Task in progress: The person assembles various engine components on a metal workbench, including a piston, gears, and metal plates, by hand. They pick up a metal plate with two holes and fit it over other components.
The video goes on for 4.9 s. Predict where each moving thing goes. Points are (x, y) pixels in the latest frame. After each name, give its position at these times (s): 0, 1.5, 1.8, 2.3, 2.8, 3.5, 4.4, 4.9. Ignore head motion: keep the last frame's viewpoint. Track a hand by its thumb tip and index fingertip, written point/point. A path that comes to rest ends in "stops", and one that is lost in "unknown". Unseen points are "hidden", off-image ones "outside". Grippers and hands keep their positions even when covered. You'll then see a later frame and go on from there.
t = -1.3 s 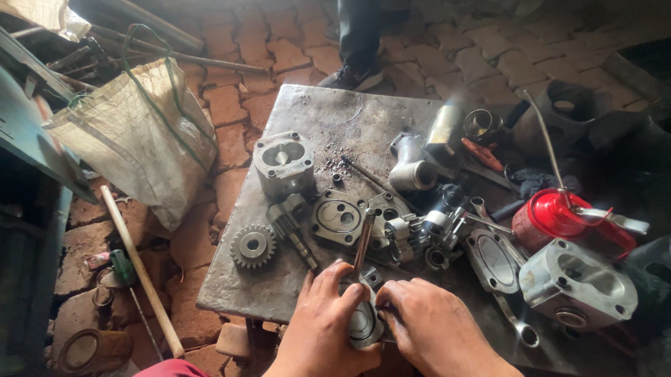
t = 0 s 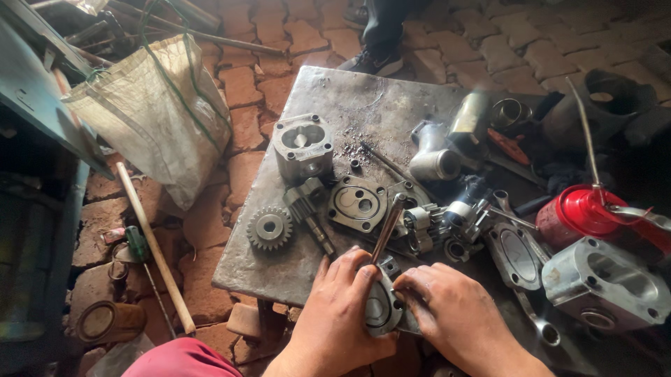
flanged pump plate with long upright bolt: (379, 304) (376, 303) (373, 303) (372, 305) (370, 306) (366, 307) (363, 303) (360, 302)
left hand: (391, 340)/(376, 270) (392, 337)/(371, 266) (393, 334)/(369, 265) (391, 334)/(368, 268) (390, 336)/(366, 267) (386, 333)/(366, 267) (388, 334)/(362, 252) (386, 334)/(360, 255)
right hand: (402, 297)/(398, 286) (403, 307)/(397, 296) (404, 308)/(397, 295) (398, 307)/(395, 299) (396, 307)/(394, 293) (389, 290)/(388, 285) (384, 282)/(385, 272) (394, 298)/(393, 290)

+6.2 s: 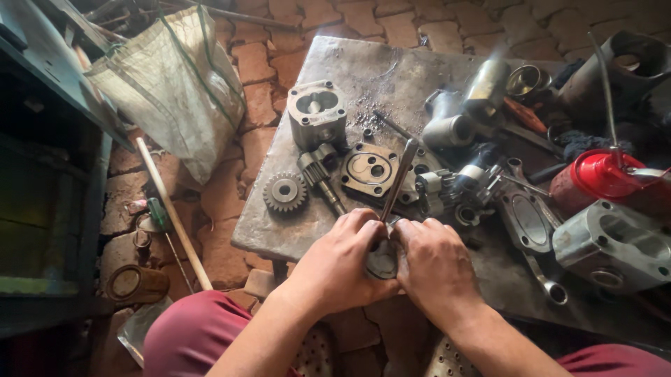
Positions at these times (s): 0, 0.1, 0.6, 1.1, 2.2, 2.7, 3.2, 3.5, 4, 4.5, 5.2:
black rubber O-ring: hidden hidden (386, 263) (376, 271) hidden (309, 223) stops
metal plate with two center holes: (370, 170) (370, 170) (370, 170) (370, 170) (370, 170) (368, 171) (367, 168) (340, 157) (471, 301) (449, 283) (466, 282)
black rubber O-ring: (369, 169) (369, 169) (369, 169) (369, 169) (369, 169) hidden hidden hidden (471, 300) (450, 282) (467, 281)
small thin metal pick: hidden hidden (422, 230) (425, 222) (426, 220) (461, 215) (466, 209) (495, 208) (531, 242) (488, 287) (487, 283)
left hand: (398, 287)/(382, 226) (398, 287)/(380, 224) (375, 257)/(373, 241) (355, 277)/(354, 267) (361, 202)/(356, 160) (351, 206)/(375, 138) (365, 184)/(364, 164) (323, 173)/(312, 164) (449, 305)/(445, 303) (443, 296)/(436, 293) (492, 326)/(440, 251)
right hand: (401, 243)/(398, 236) (399, 244)/(399, 238) (430, 238)/(434, 231) (435, 230)/(437, 222) (431, 226)/(439, 217) (471, 224)/(472, 215) (470, 214)/(477, 207) (499, 213)/(506, 211) (540, 251)/(539, 245) (495, 291)/(498, 283) (490, 288)/(496, 280)

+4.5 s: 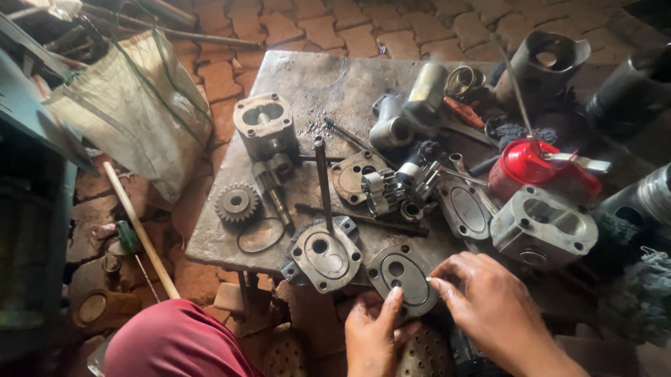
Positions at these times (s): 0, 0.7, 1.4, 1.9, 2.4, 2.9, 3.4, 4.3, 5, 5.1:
metal plate with two center holes: (403, 280) (404, 273) (404, 272) (404, 272) (404, 272) (400, 269) (400, 269) (399, 264) (432, 271) (432, 271)
small thin metal pick: (428, 279) (428, 275) (425, 272) (427, 273) (426, 271) (426, 272) (417, 261) (423, 266) (441, 240) (440, 240)
left hand: (396, 292)/(393, 290) (434, 316)/(379, 247) (430, 310)/(384, 247) (431, 307)/(384, 246) (428, 310)/(385, 248) (427, 306)/(384, 245) (427, 306)/(386, 245) (426, 307)/(385, 243) (418, 276)/(418, 266) (418, 278)/(419, 272)
right hand: (432, 282)/(437, 274) (430, 279)/(436, 272) (431, 280)/(435, 271) (433, 281)/(436, 273) (432, 277)/(435, 273) (433, 279)/(437, 273) (423, 267)/(425, 261) (429, 272)/(433, 265) (450, 248)/(451, 243) (449, 246)/(451, 242)

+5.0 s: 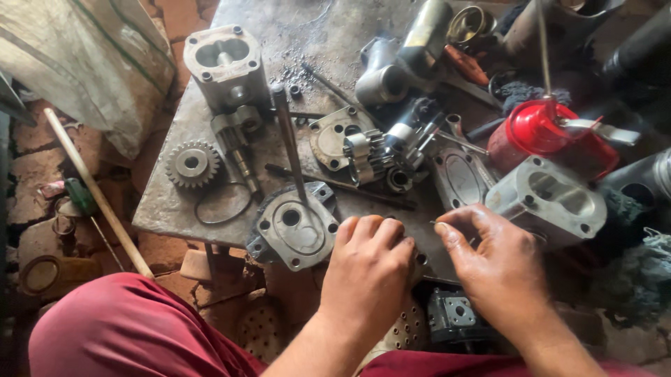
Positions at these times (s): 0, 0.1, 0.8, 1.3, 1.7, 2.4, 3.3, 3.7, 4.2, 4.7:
small thin metal pick: (433, 222) (432, 222) (440, 219) (444, 219) (446, 219) (443, 218) (439, 220) (438, 221) (434, 229) (412, 251)
left hand: (405, 263)/(406, 252) (406, 265)/(407, 257) (402, 254)/(401, 241) (405, 263)/(403, 252) (394, 233)/(393, 219) (408, 249)/(408, 239) (401, 255)/(406, 246) (397, 254)/(397, 241) (358, 190)/(373, 169) (378, 243)/(354, 205)
right hand: (443, 231)/(444, 225) (442, 229)/(444, 224) (446, 226)/(450, 223) (450, 226)/(454, 221) (452, 225)/(456, 220) (449, 225)/(454, 220) (444, 225)/(449, 222) (443, 225)/(449, 221) (437, 234)/(441, 227) (414, 256)/(420, 245)

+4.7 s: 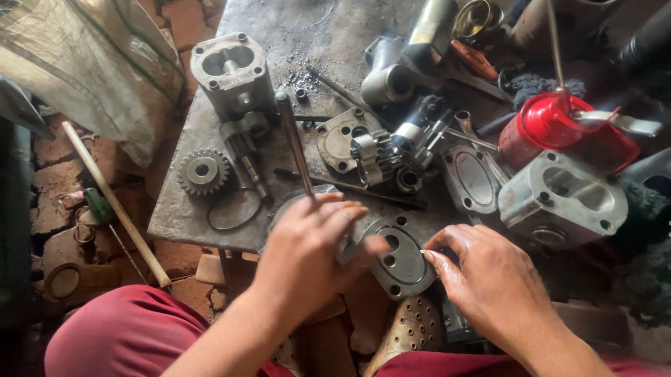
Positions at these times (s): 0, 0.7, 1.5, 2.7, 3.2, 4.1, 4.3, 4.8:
metal plate with two center holes: (398, 256) (394, 255) (396, 258) (386, 263) stops
black rubber O-ring: (401, 254) (401, 254) (401, 254) (355, 279) (234, 215) (227, 222) stops
small thin metal pick: (421, 251) (422, 253) (417, 247) (428, 224) (447, 202) (564, 156) (570, 158) (567, 167)
left hand: (386, 245)/(360, 207) (404, 303)/(382, 199) (403, 304)/(385, 209) (334, 275)/(331, 270) (210, 218)/(199, 202) (403, 281)/(388, 260) (474, 204)/(441, 196) (467, 192)/(443, 173)
right hand: (424, 256)/(430, 244) (427, 261)/(434, 257) (426, 257)/(425, 247) (434, 229)/(443, 224) (459, 207)/(468, 199) (583, 155)/(580, 153) (592, 156)/(589, 150) (589, 164)/(580, 161)

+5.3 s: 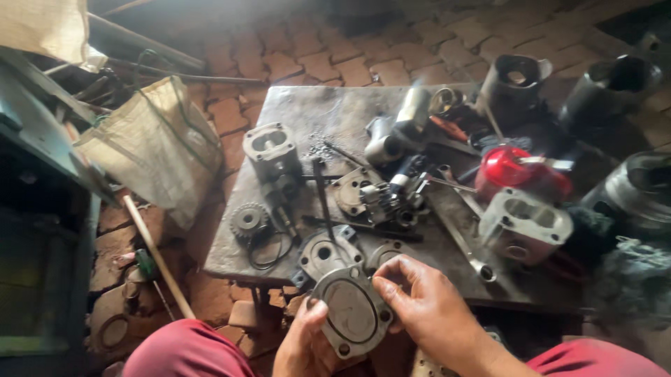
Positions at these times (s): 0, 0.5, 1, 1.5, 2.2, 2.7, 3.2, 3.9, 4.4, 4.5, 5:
metal cover plate with oval seal: (351, 311) (332, 317) (317, 309) (310, 307) (309, 306) (310, 306) (305, 315) (307, 311) (305, 309) (304, 309) (300, 308)
small thin metal pick: (371, 279) (344, 271) (350, 300) (333, 306) (328, 309) (328, 307) (334, 297) (328, 309) stops
left hand: (316, 305)/(338, 283) (286, 294)/(345, 282) (268, 297)/(311, 267) (266, 293)/(308, 264) (269, 289)/(310, 267) (272, 290)/(311, 271) (263, 295)/(306, 272) (266, 295)/(307, 269) (262, 293)/(307, 267) (260, 292)/(305, 266) (256, 292)/(302, 264)
right hand: (375, 281)/(371, 283) (345, 274)/(347, 270) (359, 306)/(358, 295) (342, 319)/(341, 301) (335, 315)/(335, 308) (335, 313)/(336, 303) (342, 303)/(345, 294) (338, 319)/(337, 307) (336, 316)/(336, 304) stops

